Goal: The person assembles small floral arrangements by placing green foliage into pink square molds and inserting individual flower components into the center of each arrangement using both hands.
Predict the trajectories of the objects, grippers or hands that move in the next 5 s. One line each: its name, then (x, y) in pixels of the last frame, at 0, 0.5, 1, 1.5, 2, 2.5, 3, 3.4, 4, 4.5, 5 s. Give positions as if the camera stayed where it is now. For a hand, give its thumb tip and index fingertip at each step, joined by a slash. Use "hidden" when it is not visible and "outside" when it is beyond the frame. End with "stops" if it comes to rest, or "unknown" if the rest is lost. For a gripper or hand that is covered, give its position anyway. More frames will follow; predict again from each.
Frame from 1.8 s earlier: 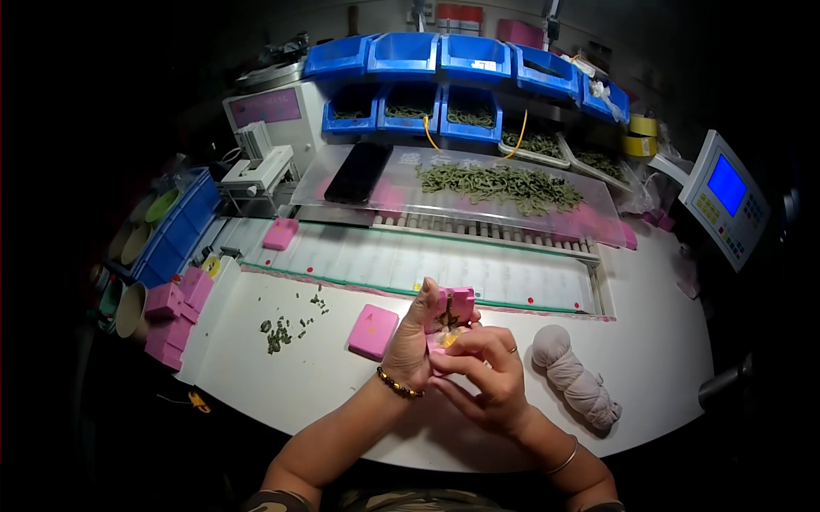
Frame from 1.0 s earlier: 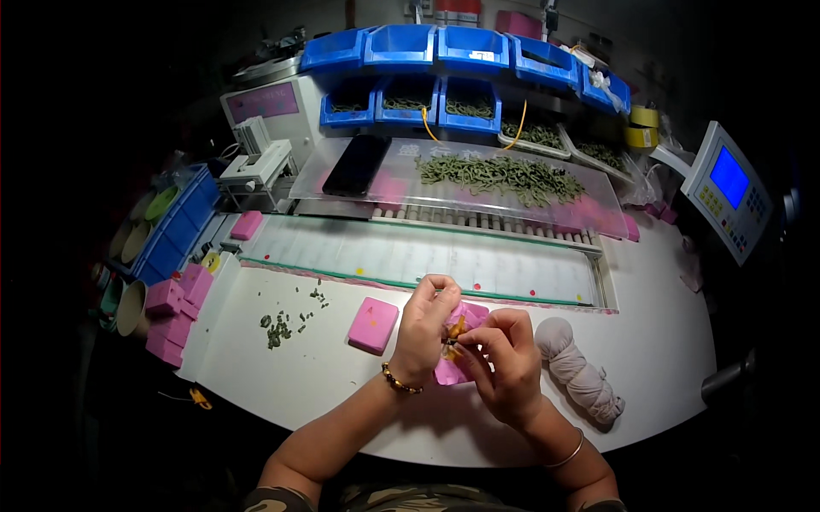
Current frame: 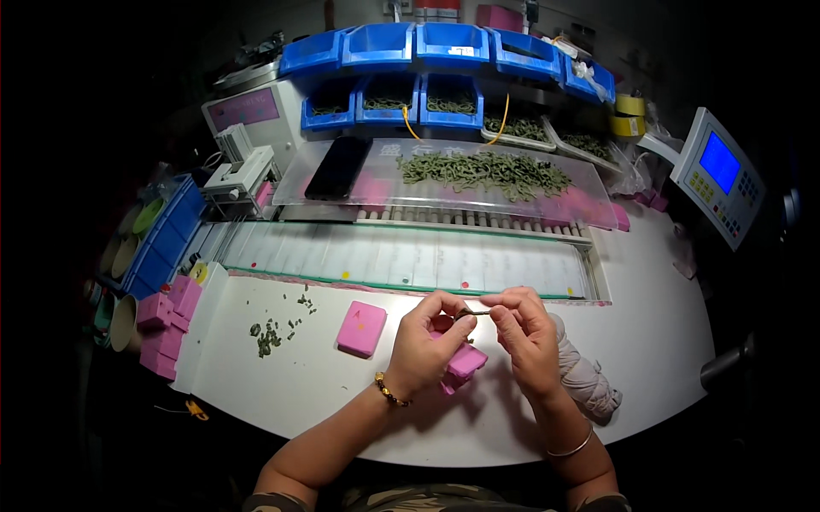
pink square mold: (461, 362) (462, 358) (463, 353) (463, 353) (463, 364) (463, 369) (455, 363) (484, 365) (476, 347) (484, 359) (476, 362)
gray cloth powder pouch: (586, 378) (586, 378) (586, 378) (586, 378) (586, 378) (586, 378) (586, 378) (586, 378) (586, 378) (564, 347) (556, 346)
small green molded sprig: (473, 312) (470, 319) (471, 326) (485, 312) (485, 304) (549, 152) hidden hidden hidden hidden hidden
left hand: (472, 320)/(466, 313) (469, 324)/(464, 318) (464, 330)/(470, 318) (466, 326)/(461, 290) (471, 326)/(466, 300) (472, 328)/(469, 309) (462, 317)/(460, 305) (470, 311)/(479, 326) (452, 291)/(468, 312) (459, 303)/(473, 311) (448, 302)/(465, 310)
right hand: (492, 313)/(484, 302) (489, 325)/(493, 322) (492, 311)/(488, 335) (500, 311)/(498, 313) (499, 306)/(499, 311) (554, 152)/(558, 158) (566, 183)/(563, 186) (487, 382)/(476, 365) (487, 394)/(467, 371) (560, 367)/(557, 323) (550, 378)/(530, 345)

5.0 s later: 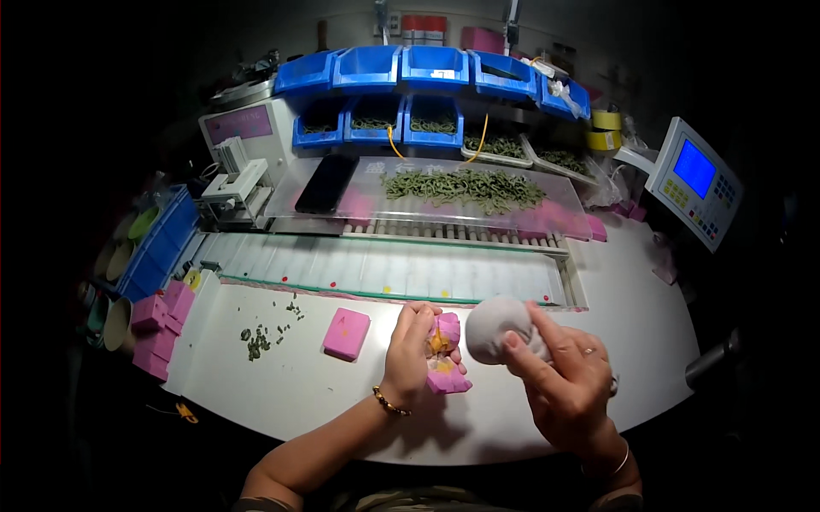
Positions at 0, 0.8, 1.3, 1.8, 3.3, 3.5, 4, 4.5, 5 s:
pink square mold: (446, 353) (437, 339) (443, 338) (347, 258) (299, 243) stops
pink square mold: (346, 333) (346, 333) (346, 333) (346, 333) (456, 320) (461, 317) (404, 325) (433, 354) (432, 366)
gray cloth powder pouch: (519, 337) (564, 363) stops
small green molded sprig: hidden hidden hidden hidden (450, 328) (446, 321) (401, 309) (430, 344) (472, 315)
left hand: (426, 306)/(442, 314) (433, 322)/(441, 315) (444, 353)/(415, 330) (363, 274)/(344, 256) (466, 355)/(461, 287) (458, 343)/(453, 293) (370, 270)/(410, 293) (422, 310)/(426, 325) (413, 294)/(435, 310)
right hand: (523, 374)/(500, 341) (485, 365)/(491, 320) (471, 349)/(482, 338) (459, 326)/(465, 302) (467, 345)/(462, 297) (476, 324)/(479, 282) (412, 385)/(402, 358) (439, 354)/(445, 335) (490, 314)/(490, 312)

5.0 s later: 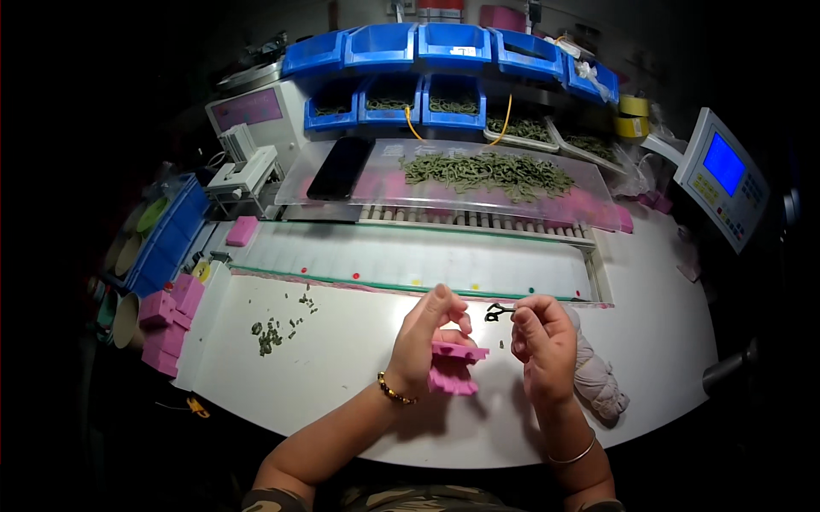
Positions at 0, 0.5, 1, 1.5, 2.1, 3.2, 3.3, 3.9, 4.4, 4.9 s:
pink square mold: (455, 366) (471, 364) (473, 357) (473, 356) (463, 364) (489, 368) (498, 366) (455, 381) (464, 384) (463, 406)
gray cloth powder pouch: (593, 371) (593, 371) (593, 371) (593, 371) (593, 371) (593, 371) (593, 371) (582, 368) (598, 332) (520, 366)
small green molded sprig: (498, 312) (479, 320) (480, 326) (482, 321) (505, 249) hidden hidden hidden hidden hidden
left hand: (436, 288)/(459, 305) (478, 325)/(475, 319) (480, 332)/(481, 323) (482, 334)/(482, 308) (471, 323)/(466, 301) (471, 312)/(491, 337) (474, 316)/(498, 339) (433, 313)/(454, 336) (446, 324)/(468, 334) (440, 323)/(444, 326)
right hand: (518, 312)/(518, 310) (495, 327)/(502, 318) (511, 316)/(506, 330) (498, 326)/(498, 325) (520, 256)/(526, 250) (491, 386)/(477, 368) (502, 374)/(488, 354) (547, 375)/(551, 333) (587, 362)/(597, 317) (522, 398)/(499, 367)

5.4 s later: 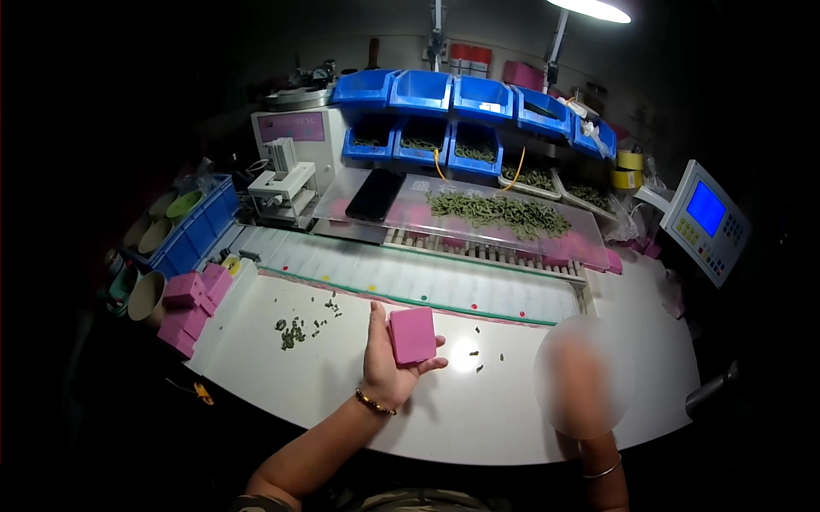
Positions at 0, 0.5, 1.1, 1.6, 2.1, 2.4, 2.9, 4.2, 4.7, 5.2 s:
pink square mold: (413, 335) (362, 345) (390, 406) (333, 247) (347, 224) (382, 208) stops
gray cloth powder pouch: (549, 368) (569, 377) stops
group of pink square molds: hidden hidden hidden hidden hidden (582, 253) (574, 250) (596, 337) (504, 323) (428, 329)
pink mold with blue cavity: hidden hidden hidden hidden hidden (607, 259) (607, 259) (624, 337) (554, 330) (494, 336)
left hand: (378, 302)/(419, 313) (429, 356)/(438, 341) (422, 454)/(458, 407) (365, 281)/(351, 261) (374, 275)/(357, 247) (460, 307)/(454, 274) (559, 277)/(557, 248) (584, 350)/(590, 314) (483, 342)/(493, 301) (419, 348)/(420, 305)
right hand: (568, 374)/(564, 337) (453, 382)/(462, 353) (485, 397)/(475, 377) (513, 394)/(517, 372) (573, 379)/(575, 363) (617, 348)/(631, 328) (589, 295)/(609, 277) (620, 330)/(626, 328) (540, 330)/(550, 311) (489, 359)/(497, 311)

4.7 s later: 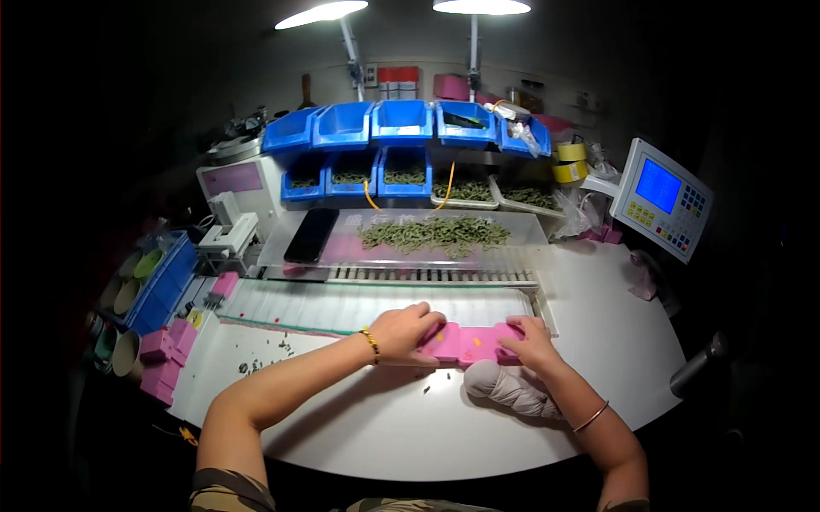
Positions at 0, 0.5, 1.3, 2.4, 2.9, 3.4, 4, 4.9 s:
group of pink square molds: (456, 342) (378, 357) (365, 361) stops
pink mold with blue cavity: (510, 340) (444, 356) (408, 427) (406, 432) (405, 434) (407, 431) (413, 437) (408, 441)
branched green molded sprig: hidden hidden hidden (406, 420) (400, 427) (404, 446) (436, 384) (408, 407)
left hand: (436, 363)/(441, 322) (372, 376)/(367, 336) (414, 437)/(420, 412) (399, 403)/(407, 405) (399, 401)/(409, 405) (397, 394)/(408, 396) (425, 462)/(426, 436) (420, 410)/(425, 405)
right hand: (497, 342)/(507, 320) (445, 378)/(448, 330) (425, 433)/(425, 425) (413, 432)/(414, 411) (409, 433)/(408, 415) (415, 446)/(412, 437) (455, 379)/(447, 373) (435, 414)/(430, 399)

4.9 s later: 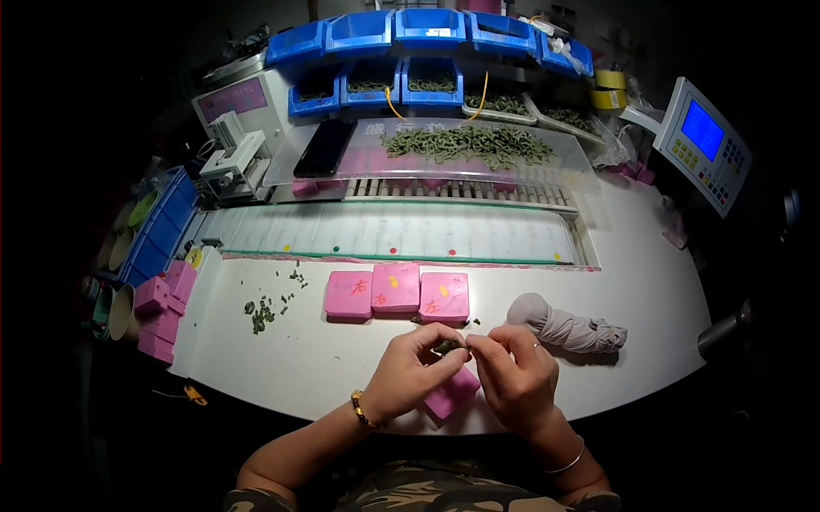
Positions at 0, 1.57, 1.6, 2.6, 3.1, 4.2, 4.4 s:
pink mold with blue cavity: (451, 392) (451, 392) (451, 392) (451, 392) (451, 392) (447, 361) (441, 356)
branched green molded sprig: (448, 347) (488, 304) (490, 302) hidden hidden hidden hidden
left hand: (464, 351)/(466, 344) (474, 334)/(466, 281) (476, 332)/(470, 280) (449, 293)/(445, 269) (462, 347)/(450, 323) (442, 332)/(431, 319) (428, 316)/(423, 305)
right hand: (480, 355)/(477, 337) (510, 307)/(510, 311) (512, 305)/(512, 308) (545, 140)/(539, 139) (529, 354)/(527, 336) (467, 406)/(464, 388) (467, 410)/(461, 393)

